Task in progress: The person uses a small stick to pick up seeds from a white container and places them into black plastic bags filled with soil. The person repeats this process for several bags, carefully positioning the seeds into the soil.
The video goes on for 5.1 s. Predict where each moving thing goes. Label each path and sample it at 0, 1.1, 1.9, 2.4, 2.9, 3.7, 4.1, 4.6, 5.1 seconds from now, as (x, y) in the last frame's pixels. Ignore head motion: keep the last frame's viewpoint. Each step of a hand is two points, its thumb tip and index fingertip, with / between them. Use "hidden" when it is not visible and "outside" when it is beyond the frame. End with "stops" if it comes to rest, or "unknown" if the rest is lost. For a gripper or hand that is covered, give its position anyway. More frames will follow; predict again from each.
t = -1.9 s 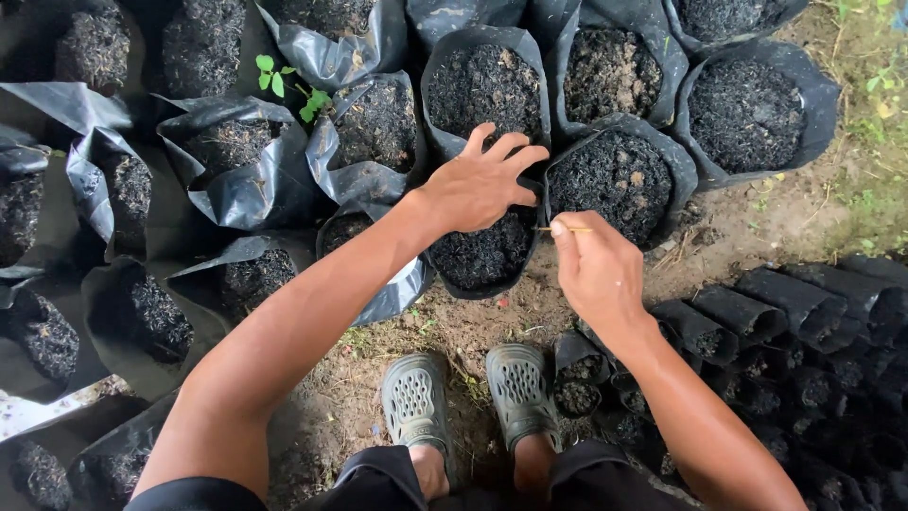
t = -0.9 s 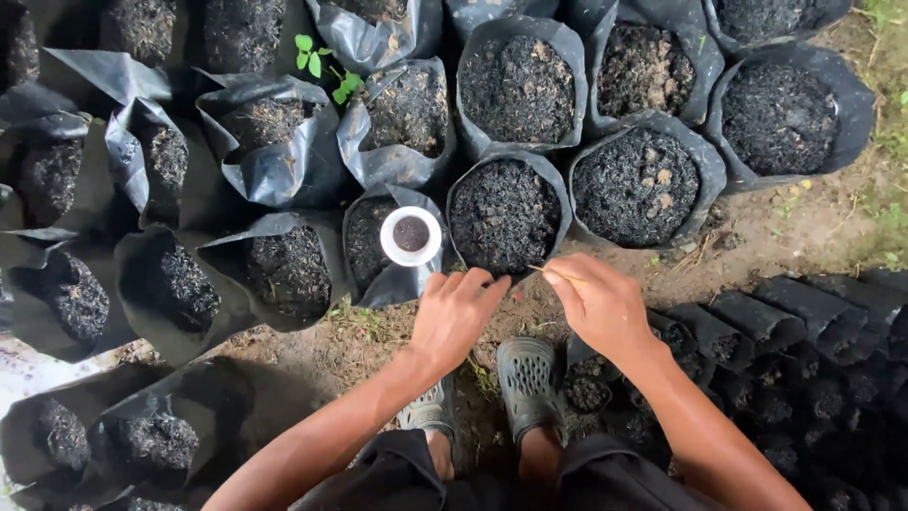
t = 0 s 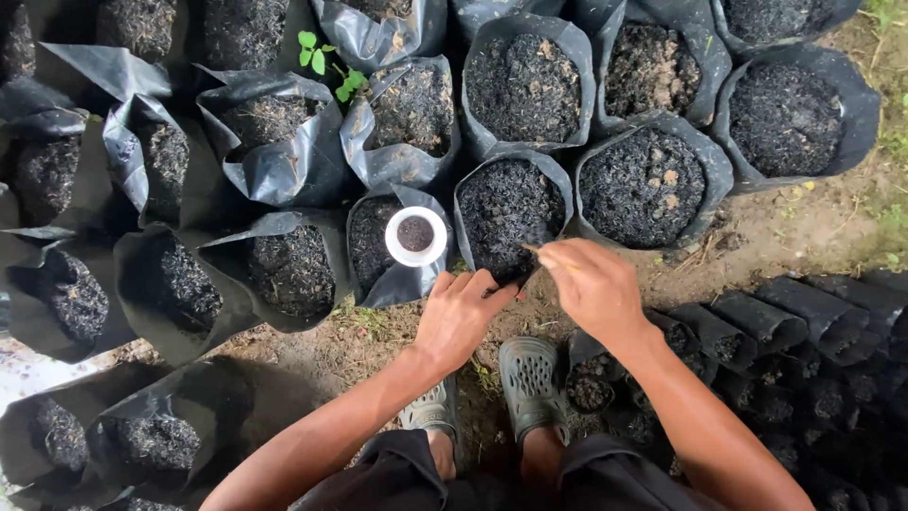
thin wooden stick: (548, 255) (525, 260) (521, 239) (529, 219) (520, 216) (506, 212) (538, 202) (529, 276) (575, 253)
left hand: (494, 295)/(509, 291) (469, 288)/(488, 286) (461, 285)/(478, 282) (479, 282)/(488, 277) (450, 229)/(467, 176) (460, 233)/(464, 181) (448, 228)/(465, 175) (443, 232)/(465, 177) (457, 255)/(472, 177)
right hand: (545, 258)/(538, 252) (533, 266)/(522, 263) (513, 244)/(507, 240) (522, 224)/(516, 218) (521, 221)/(513, 217) (507, 216)/(489, 213) (540, 202)/(524, 203) (533, 281)/(519, 275) (578, 259)/(567, 251)

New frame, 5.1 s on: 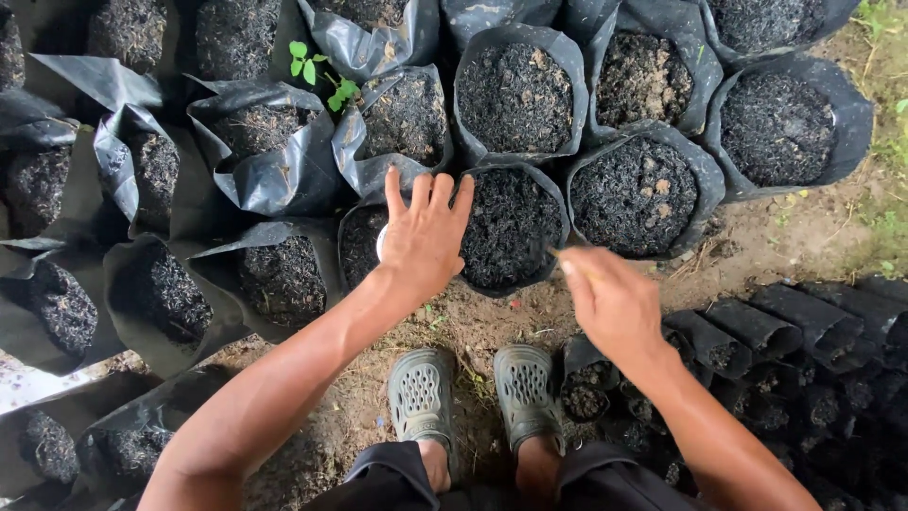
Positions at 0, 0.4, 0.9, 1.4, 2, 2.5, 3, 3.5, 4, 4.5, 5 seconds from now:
thin wooden stick: (567, 261) (583, 247) (504, 276) (510, 244) (520, 229) (575, 227) (593, 255) (551, 277) (532, 285) (551, 230) (489, 233)
right hand: (570, 267)/(559, 259) (588, 252)/(572, 243) (506, 286)/(490, 277) (518, 266)/(500, 250) (524, 240)/(506, 223) (584, 240)/(569, 220) (593, 260)/(583, 249) (560, 277)/(545, 274) (531, 292)/(516, 278) (549, 247)/(545, 227) (502, 255)/(486, 239)

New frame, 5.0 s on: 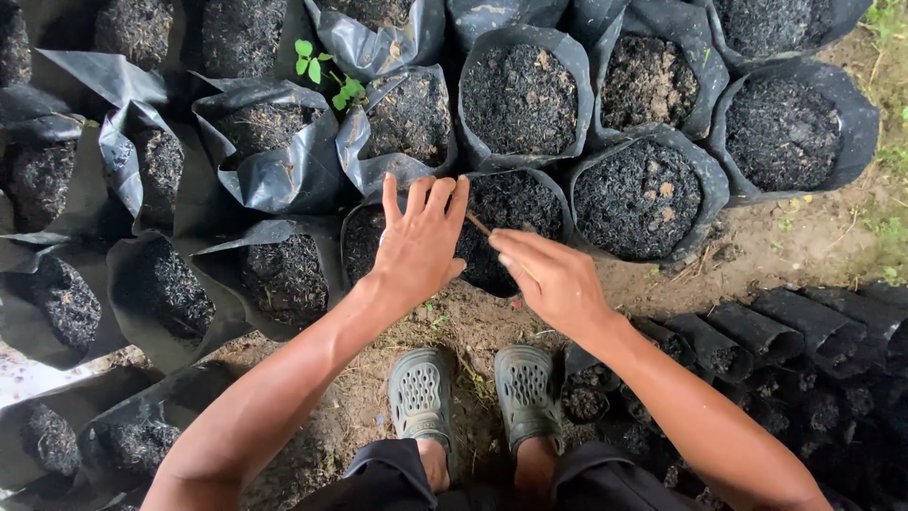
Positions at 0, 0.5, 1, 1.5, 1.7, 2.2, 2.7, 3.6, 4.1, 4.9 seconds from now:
thin wooden stick: (492, 236) (510, 256) (576, 257) (585, 244) (596, 230) (600, 227) (575, 228) stops
small white seed cup: hidden hidden hidden hidden hidden hidden (410, 247) (419, 244) (502, 240) (531, 308)
left hand: (458, 264)/(462, 186) (459, 267)/(461, 186) (457, 267)/(461, 185) (457, 266)/(462, 185) (458, 266)/(462, 184) (460, 268)/(470, 186) (365, 233)/(369, 235) (408, 269)/(376, 224) (504, 262)/(466, 203) (532, 318)/(515, 277)
right hand: (505, 258)/(489, 241) (517, 273)/(501, 257) (580, 259)/(566, 255) (581, 241)/(582, 241) (595, 223)/(593, 223) (568, 235)/(583, 216) (477, 296)/(477, 289) (405, 270)/(368, 204) (473, 298)/(492, 192) (511, 316)/(528, 326)

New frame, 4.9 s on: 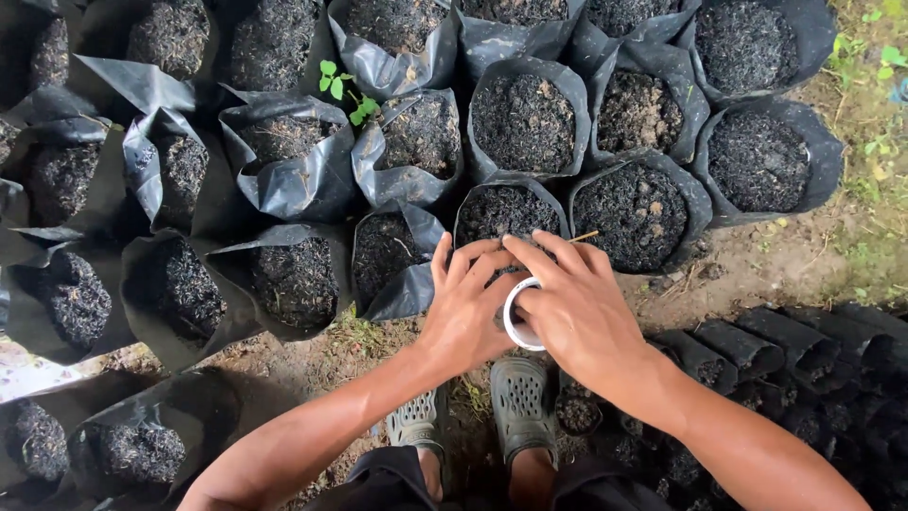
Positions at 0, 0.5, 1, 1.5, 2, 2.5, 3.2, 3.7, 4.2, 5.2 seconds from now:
small white seed cup: (535, 314) (518, 265) (406, 236) (406, 240) (409, 245) (416, 247) (466, 268) (530, 322) (528, 309) (417, 235)
left hand: (539, 319)/(524, 279) (524, 271)/(504, 235) (431, 246)/(398, 209) (431, 251)/(401, 216) (432, 256)/(402, 221) (435, 258)/(405, 224) (476, 275)/(453, 240) (534, 331)/(519, 293) (532, 320)/(517, 278) (440, 245)/(406, 215)
right hand: (521, 314)/(536, 326) (512, 245)/(521, 255) (577, 206)/(582, 207) (563, 283)/(560, 277) (570, 215)/(565, 204) (526, 207)/(524, 204) (499, 276)/(500, 265) (516, 318)/(533, 325) (510, 314)/(529, 314) (510, 267)/(503, 266)

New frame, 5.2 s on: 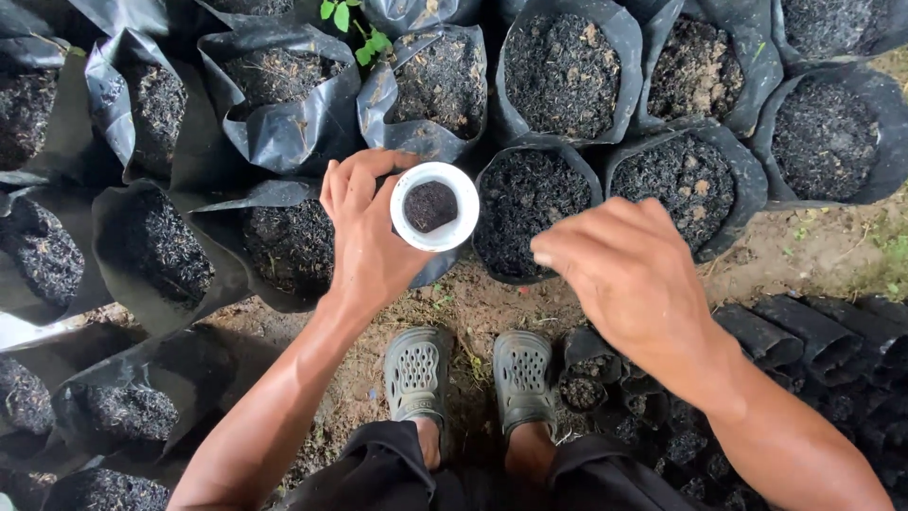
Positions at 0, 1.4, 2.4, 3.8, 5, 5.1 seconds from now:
thin wooden stick: (615, 217) (615, 217) (615, 217) (615, 217) (587, 209) (586, 199)
small white seed cup: (434, 206) (495, 249) (431, 193) (455, 205) (441, 193) (441, 190)
left hand: (459, 219)/(423, 182) (506, 263)/(482, 215) (455, 207)/(416, 170) (479, 228)/(439, 178) (464, 215)/(428, 175) (462, 213)/(427, 176)
right hand: (547, 256)/(539, 255) (515, 274)/(507, 255) (583, 276)/(578, 264) (653, 240)/(682, 171) (623, 209)/(600, 205) (638, 205)/(613, 203)

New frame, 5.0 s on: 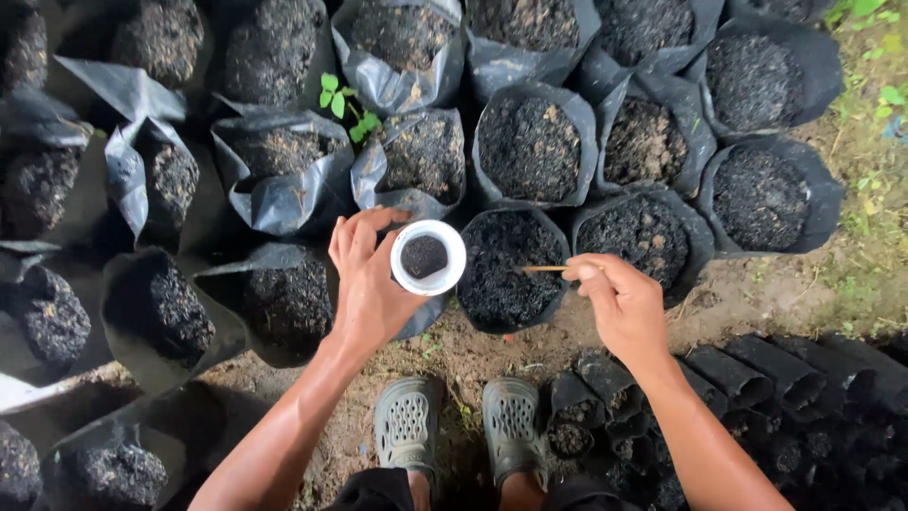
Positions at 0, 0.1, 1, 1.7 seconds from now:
small white seed cup: (427, 257) (427, 254) (496, 73) (571, 68)
left hand: (448, 276)/(416, 241) (446, 274)/(415, 242) (554, 148)/(479, 27) (598, 124)/(555, 35)
right hand: (588, 268)/(568, 264) (600, 265)/(579, 262) (592, 258)/(569, 265) (571, 249)/(555, 254)

